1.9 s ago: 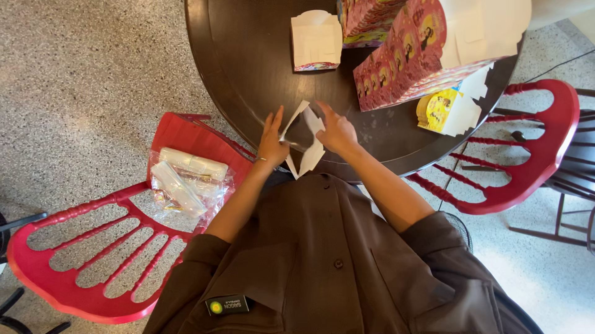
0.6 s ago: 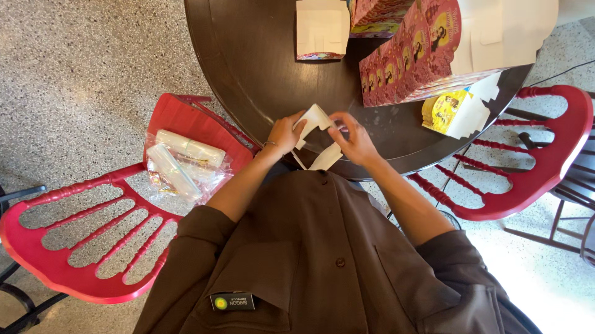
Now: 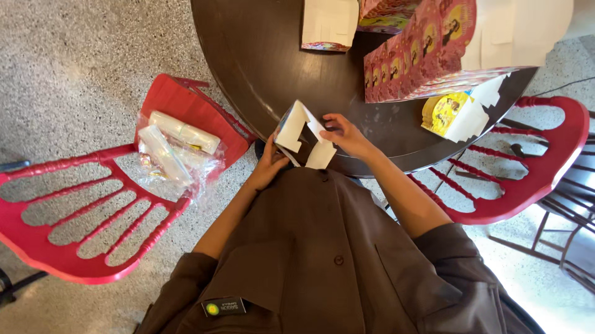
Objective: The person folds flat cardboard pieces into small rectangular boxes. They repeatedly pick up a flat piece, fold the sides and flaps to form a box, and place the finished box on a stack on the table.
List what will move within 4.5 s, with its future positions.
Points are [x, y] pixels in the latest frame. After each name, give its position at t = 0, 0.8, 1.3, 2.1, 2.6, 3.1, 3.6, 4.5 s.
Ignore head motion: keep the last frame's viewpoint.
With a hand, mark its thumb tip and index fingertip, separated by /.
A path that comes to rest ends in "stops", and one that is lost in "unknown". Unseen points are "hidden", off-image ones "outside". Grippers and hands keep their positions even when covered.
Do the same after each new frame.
colorful printed cardboard box: [305, 137] [305, 109] [285, 110] [310, 114] [309, 124] [307, 121] [308, 125] [312, 138]
left hand: [287, 159]/[275, 132] [273, 100]/[274, 81] [240, 91]/[249, 79] [295, 121]/[278, 99] [303, 134]/[278, 102] [301, 121]/[274, 95] [298, 128]/[269, 98] [302, 132]/[303, 107]
right hand: [323, 133]/[326, 117] [331, 89]/[326, 67] [316, 110]/[311, 101] [327, 117]/[330, 101] [321, 132]/[332, 103] [322, 122]/[334, 94] [338, 142]/[338, 118] [324, 143]/[329, 139]

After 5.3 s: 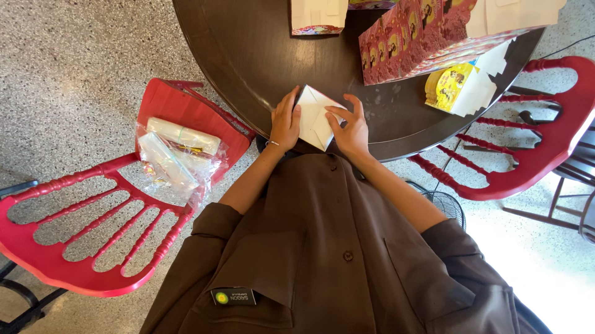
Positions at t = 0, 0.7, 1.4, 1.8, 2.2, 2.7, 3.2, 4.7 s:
colorful printed cardboard box: [318, 118] [320, 122] [314, 114] [316, 32] [325, 13] [300, 24] [297, 28] [408, 64]
short stack of folded boxes: [319, 16] [319, 16] [319, 16] [319, 16] outside [289, 42] [287, 46] [396, 85]
left hand: [297, 105]/[295, 87] [297, 100]/[294, 87] [287, 95]/[290, 86] [262, 53]/[250, 35] [292, 25]/outside [284, 67]/[271, 35] [289, 81]/[273, 37] [350, 118]/[348, 110]
right hand: [327, 116]/[328, 109] [329, 114]/[340, 92] [346, 104]/[345, 91] [325, 81]/[321, 73] [328, 62]/[325, 50] [308, 67]/[299, 60] [304, 71]/[298, 66] [458, 107]/[482, 90]

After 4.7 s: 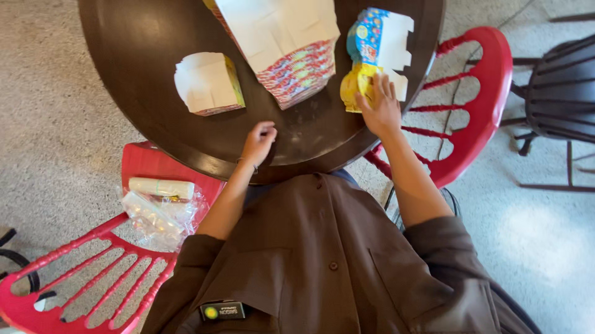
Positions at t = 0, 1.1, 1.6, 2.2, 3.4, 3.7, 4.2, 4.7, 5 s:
colorful printed cardboard box: [378, 60] [350, 61] [387, 105] [319, 141] [233, 196] [235, 170] [246, 152] [275, 124] [275, 153]
left hand: [275, 130]/[273, 123] [309, 121]/[311, 114] [327, 136]/[305, 83] [293, 177]/[276, 120] [220, 207]/[217, 175] [214, 190]/[198, 147] [207, 176]/[191, 136] [233, 165]/[240, 141] [215, 156]/[231, 134]
right hand: [358, 94]/[379, 71] [331, 111]/[336, 98] [452, 123]/[434, 120] [377, 130]/[358, 125] [280, 169]/[267, 157] [230, 184]/[216, 178] [259, 167]/[253, 149] [277, 149]/[276, 138] [282, 154]/[274, 143]

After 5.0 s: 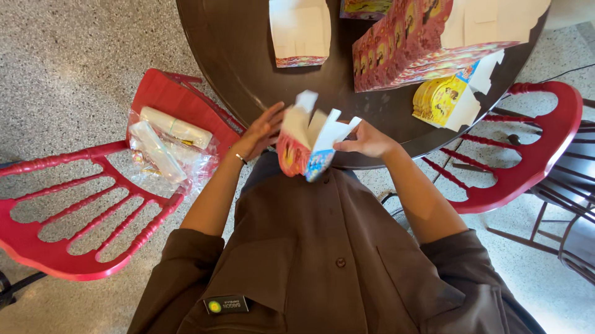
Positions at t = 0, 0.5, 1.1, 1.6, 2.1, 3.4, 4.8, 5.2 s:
colorful printed cardboard box: [312, 139] [314, 143] [309, 129] [324, 117] [310, 140] [300, 137] [304, 128] [305, 126]
left hand: [266, 126]/[280, 106] [282, 147]/[287, 135] [270, 138]/[268, 126] [303, 162]/[297, 143] [301, 122]/[306, 98] [285, 130]/[283, 123] [291, 129]/[280, 102] [290, 126]/[283, 98]
right hand: [337, 147]/[328, 133] [335, 144]/[331, 139] [335, 132]/[334, 125] [321, 131]/[344, 113] [331, 132]/[334, 125] [317, 134]/[321, 126] [317, 132]/[324, 149] [317, 128]/[324, 144]

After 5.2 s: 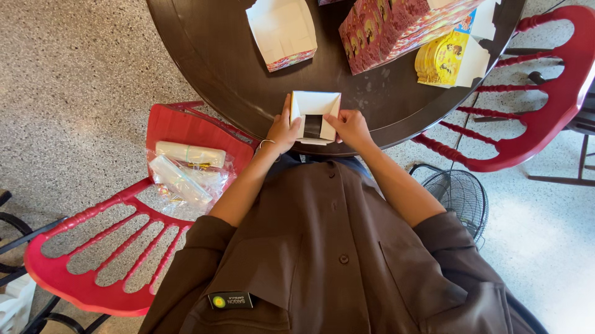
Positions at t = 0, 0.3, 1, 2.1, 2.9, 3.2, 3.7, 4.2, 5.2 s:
colorful printed cardboard box: [314, 117] [312, 115] [312, 111] [324, 108] [317, 105] [317, 105] [326, 116] [315, 124] [293, 119]
left hand: [300, 121]/[286, 96] [298, 115]/[283, 91] [290, 104]/[273, 87] [318, 112]/[317, 77] [307, 124]/[302, 91] [310, 124]/[301, 91] [321, 134]/[300, 104] [312, 101]/[310, 94] [257, 83]/[257, 75]
right hand: [326, 117]/[337, 131] [331, 112]/[336, 125] [338, 118]/[342, 117] [335, 135]/[334, 116] [332, 111]/[338, 125] [327, 110]/[336, 117] [338, 111]/[354, 103] [333, 117]/[340, 96] [340, 90]/[312, 86]

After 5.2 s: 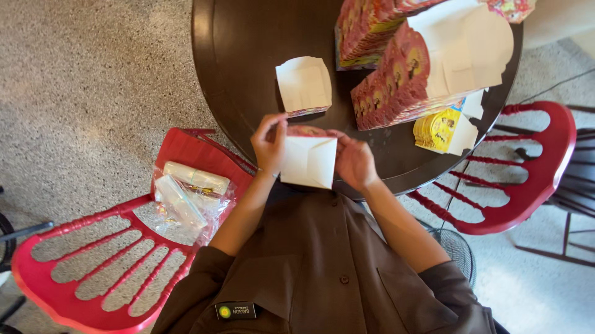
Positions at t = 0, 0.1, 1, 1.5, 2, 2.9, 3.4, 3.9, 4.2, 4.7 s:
colorful printed cardboard box: [309, 158] [304, 151] [312, 77] [336, 93] stops
flat colorful cardboard box blank: [450, 122] [450, 122] [450, 122] [450, 122] [450, 122] [450, 122] [455, 117] [556, 129] [457, 144] [350, 139]
left hand: [286, 122]/[287, 116] [280, 115]/[280, 106] [292, 95]/[292, 82] [300, 142]/[302, 143] [341, 163]/[340, 163] [345, 162]/[344, 163] [343, 160]/[343, 162] [374, 171]/[374, 162] [452, 206]/[452, 153] [358, 190]/[356, 169]
right hand: [355, 140]/[331, 133] [343, 137]/[329, 129] [309, 107]/[302, 104] [389, 157]/[389, 151] [434, 155]/[460, 141] [430, 148]/[466, 132] [450, 146]/[457, 138] [556, 177]/[536, 171] [460, 217]/[447, 211] [354, 204]/[350, 189]

